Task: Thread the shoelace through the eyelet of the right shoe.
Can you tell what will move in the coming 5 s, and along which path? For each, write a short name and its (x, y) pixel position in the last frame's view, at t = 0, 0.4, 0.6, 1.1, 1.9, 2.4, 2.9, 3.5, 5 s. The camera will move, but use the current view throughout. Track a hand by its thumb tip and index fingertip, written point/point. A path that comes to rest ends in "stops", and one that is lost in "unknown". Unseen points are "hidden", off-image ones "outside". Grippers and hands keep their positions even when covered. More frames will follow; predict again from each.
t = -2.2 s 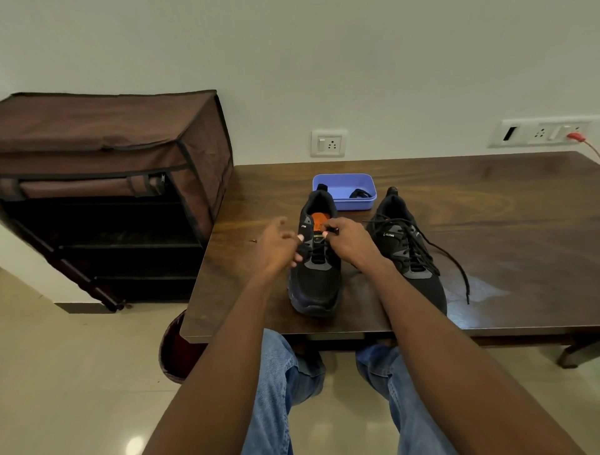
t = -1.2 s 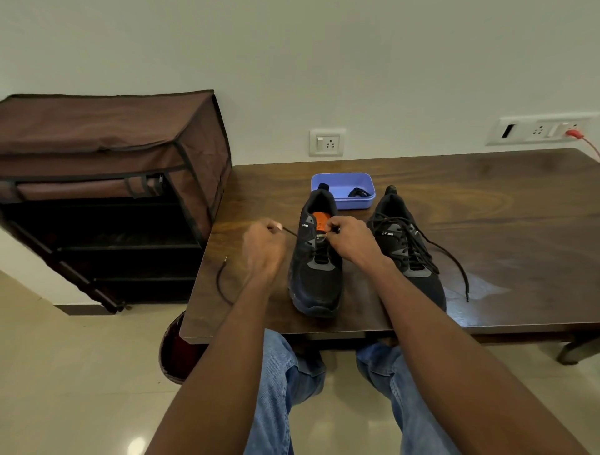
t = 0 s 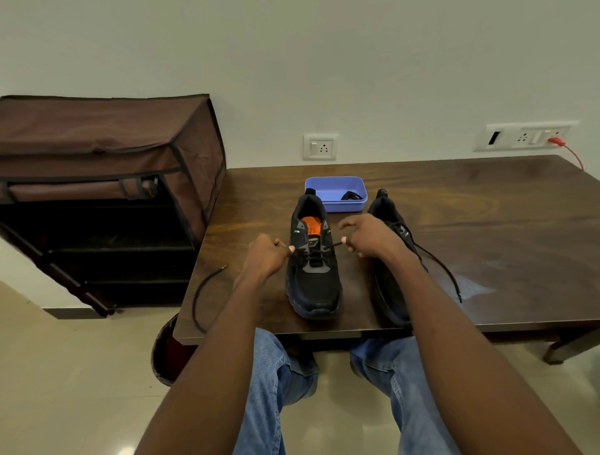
black shoelace: (314, 248) (319, 249) (330, 249) (317, 246) (312, 242) (310, 242) (308, 245) (307, 243) (287, 235)
left hand: (290, 248)/(285, 258) (308, 244)/(313, 245) (321, 250)/(332, 245) (284, 245)/(289, 241) (304, 239)/(300, 244) (296, 234)/(297, 238) (296, 243)/(296, 241) (294, 242)/(302, 236) (271, 229)/(260, 209)
right hand: (346, 238)/(339, 228) (334, 218)/(316, 215) (332, 213)/(327, 215) (372, 228)/(373, 223) (316, 238)/(314, 231) (324, 238)/(320, 244) (316, 242)/(311, 247) (316, 239)/(313, 244) (321, 230)/(313, 234)

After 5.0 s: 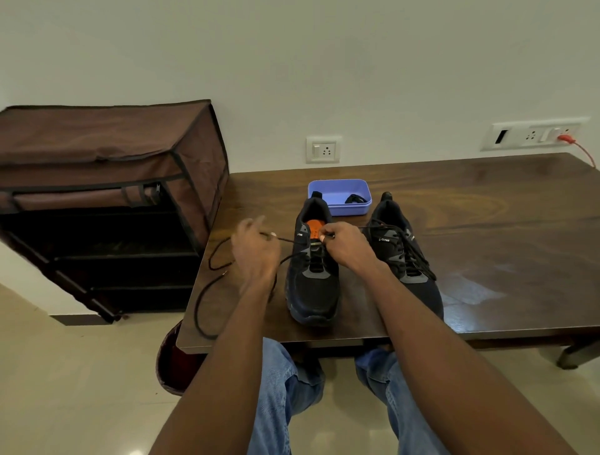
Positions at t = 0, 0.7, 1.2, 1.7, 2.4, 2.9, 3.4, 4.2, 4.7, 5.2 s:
black shoelace: (290, 241) (289, 242) (294, 247) (303, 272) (300, 264) (297, 249) (301, 255) (317, 242) (318, 247) (314, 243)
left hand: (273, 235)/(262, 215) (252, 236)/(258, 235) (296, 259)/(291, 268) (312, 271)/(313, 276) (279, 250)/(284, 249) (289, 249)/(289, 247) (281, 252)/(285, 251) (307, 241)/(310, 242) (313, 243)/(310, 230) (286, 233)/(294, 240)
right hand: (324, 236)/(316, 240) (332, 240)/(326, 246) (333, 232)/(326, 228) (306, 261)/(312, 263) (313, 258)/(313, 265) (306, 241)/(302, 241) (318, 257)/(313, 252) (327, 238)/(325, 230) (330, 245)/(323, 249) (336, 242)/(339, 247)

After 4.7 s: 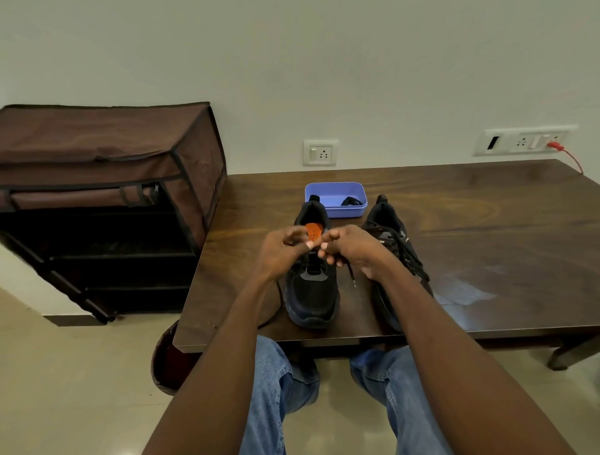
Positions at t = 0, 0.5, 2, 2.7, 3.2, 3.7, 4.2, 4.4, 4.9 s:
black shoelace: (315, 248) (311, 243) (322, 255) (320, 253) (337, 243) (338, 241) (322, 251) (338, 244) (320, 254)
left hand: (310, 244)/(308, 231) (284, 234)/(292, 240) (318, 247)/(310, 238) (318, 246)/(322, 249) (302, 246)/(314, 235) (304, 244)/(315, 239) (307, 243)/(313, 236) (306, 242)/(315, 242) (305, 251)/(307, 257)
right hand: (327, 245)/(319, 249) (333, 243)/(335, 247) (330, 255)/(334, 255) (329, 248)/(327, 252) (401, 221)/(419, 215) (360, 229)/(358, 234) (329, 247)/(328, 245) (377, 225)/(376, 232) (335, 251)/(340, 255)

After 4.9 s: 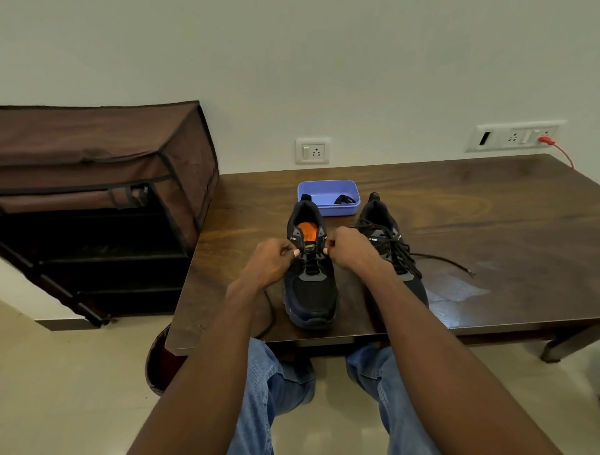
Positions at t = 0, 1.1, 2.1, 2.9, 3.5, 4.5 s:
black shoelace: (312, 253) (308, 242) (313, 235) (316, 241) (321, 246) (315, 250)
left hand: (296, 250)/(299, 257) (290, 241)/(303, 218) (296, 234)/(302, 235) (309, 238)/(317, 235) (311, 239)/(310, 233) (306, 232)/(308, 238)
right hand: (328, 250)/(332, 254) (316, 212)/(314, 215) (331, 232)/(326, 235) (321, 236)/(323, 233) (334, 241)/(332, 241) (322, 242)/(324, 250)

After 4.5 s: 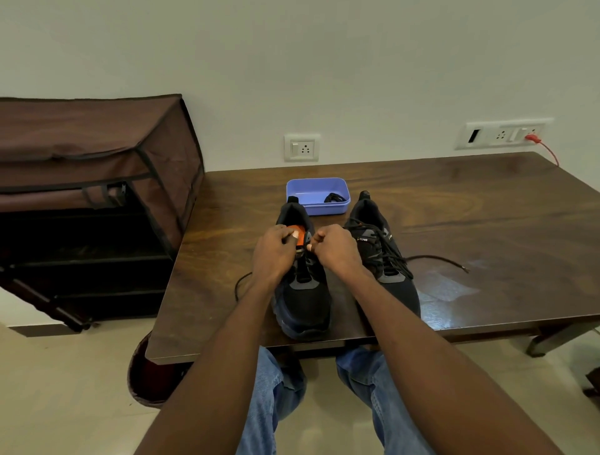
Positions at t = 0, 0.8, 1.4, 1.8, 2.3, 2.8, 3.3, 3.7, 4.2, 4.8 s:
black shoelace: (305, 251) (315, 246) (309, 250) (318, 246) (311, 250) (309, 254) (307, 262) (305, 262) (302, 248) (303, 248)
left hand: (295, 233)/(297, 239) (294, 242)/(290, 230) (294, 243)/(292, 231) (291, 245)/(294, 233) (292, 243)/(289, 229) (279, 244)/(282, 240) (275, 252)/(282, 259) (301, 253)/(315, 244) (273, 246)/(276, 245) (279, 249)/(284, 250)
right hand: (311, 243)/(314, 252) (336, 233)/(332, 241) (324, 244)/(323, 252) (350, 228)/(351, 222) (326, 241)/(327, 247) (325, 260)/(330, 249) (318, 269)/(330, 274) (303, 237)/(308, 241) (330, 230)/(340, 213) (330, 240)/(330, 240)

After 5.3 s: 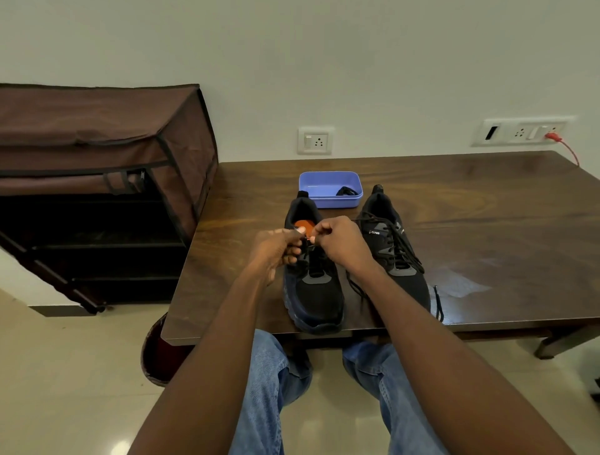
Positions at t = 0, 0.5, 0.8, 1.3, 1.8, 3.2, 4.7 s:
black shoelace: (310, 241) (307, 246) (305, 243) (306, 240) (306, 241) (301, 242) (295, 236)
left hand: (304, 232)/(300, 238) (300, 227)/(293, 241) (294, 228)/(290, 240) (290, 240)/(296, 233) (293, 244)/(295, 231) (271, 227)/(276, 229) (274, 233)/(280, 235)

